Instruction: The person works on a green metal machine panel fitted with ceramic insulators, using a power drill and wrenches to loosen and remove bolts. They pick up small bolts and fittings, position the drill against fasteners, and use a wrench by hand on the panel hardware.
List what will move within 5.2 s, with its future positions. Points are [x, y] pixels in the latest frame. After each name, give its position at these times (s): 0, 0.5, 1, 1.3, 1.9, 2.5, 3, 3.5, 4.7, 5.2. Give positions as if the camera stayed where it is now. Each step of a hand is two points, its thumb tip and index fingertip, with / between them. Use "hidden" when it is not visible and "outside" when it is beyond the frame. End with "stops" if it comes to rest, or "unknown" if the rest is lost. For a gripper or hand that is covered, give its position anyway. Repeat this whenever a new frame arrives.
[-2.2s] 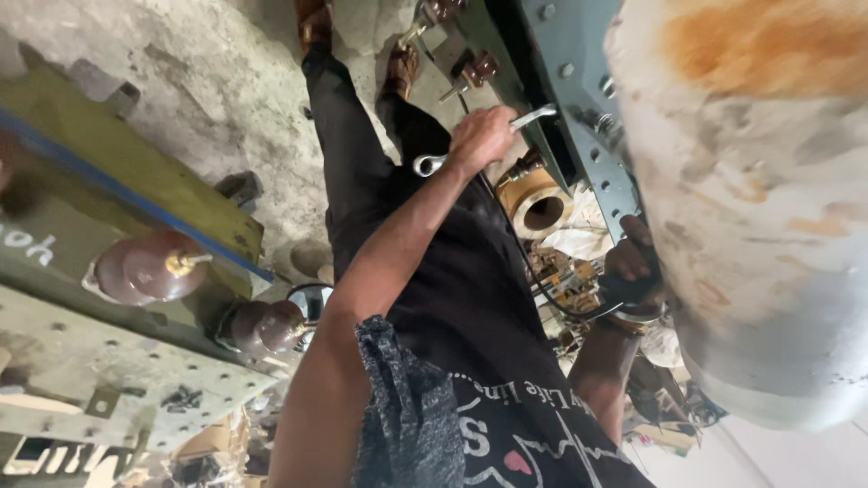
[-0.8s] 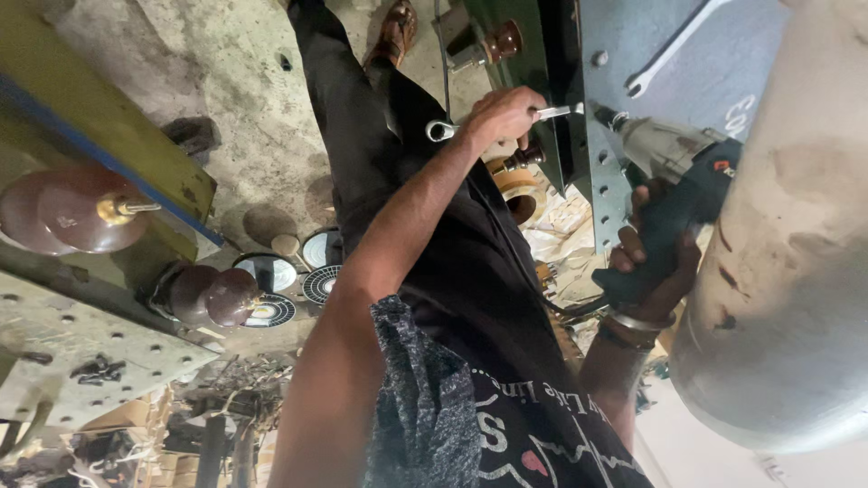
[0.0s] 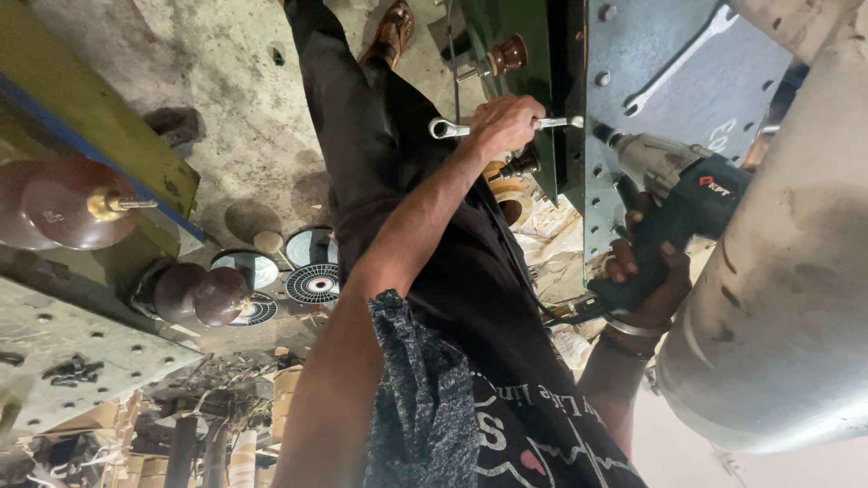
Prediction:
silver ring spanner: [506, 126] [509, 127] [508, 123] [507, 132] [504, 134] [496, 136] [503, 157] [501, 160] [508, 162] [509, 167]
teal and silver corded power drill: [673, 210] [677, 210] [674, 211] [673, 210] [669, 212] [656, 209] [653, 212] [637, 229] [650, 251] [654, 252]
left hand: [531, 124]/[535, 129] [534, 127]/[544, 122] [535, 122]/[540, 128] [534, 129]/[539, 134] [531, 131]/[535, 137] [520, 134]/[529, 132] [521, 161]/[534, 159] [520, 161]/[541, 152] [540, 160]/[534, 168] [547, 166]/[536, 169]
right hand: [671, 250]/[643, 205] [676, 248]/[651, 206] [677, 254]/[655, 201] [657, 260]/[651, 208] [652, 261]/[650, 207] [648, 261]/[637, 232] [654, 273]/[658, 231] [644, 261]/[648, 226] [652, 293]/[644, 247] [648, 286]/[649, 259]

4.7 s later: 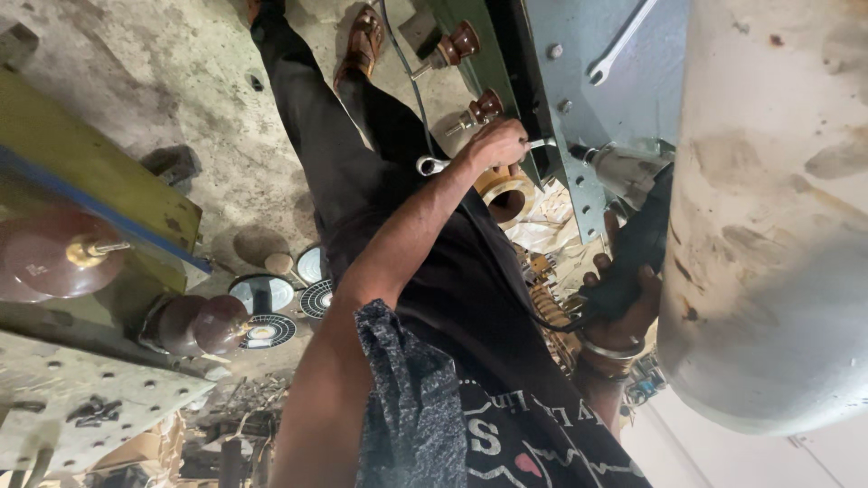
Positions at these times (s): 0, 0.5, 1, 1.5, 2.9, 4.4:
teal and silver corded power drill: [640, 228] [643, 228] [642, 227] [641, 227] [643, 224] [647, 207]
right hand: [646, 274]/[634, 225] [640, 267]/[641, 237] [631, 270]/[642, 230] [635, 267]/[633, 231] [632, 267]/[634, 230] [644, 246]/[641, 210]

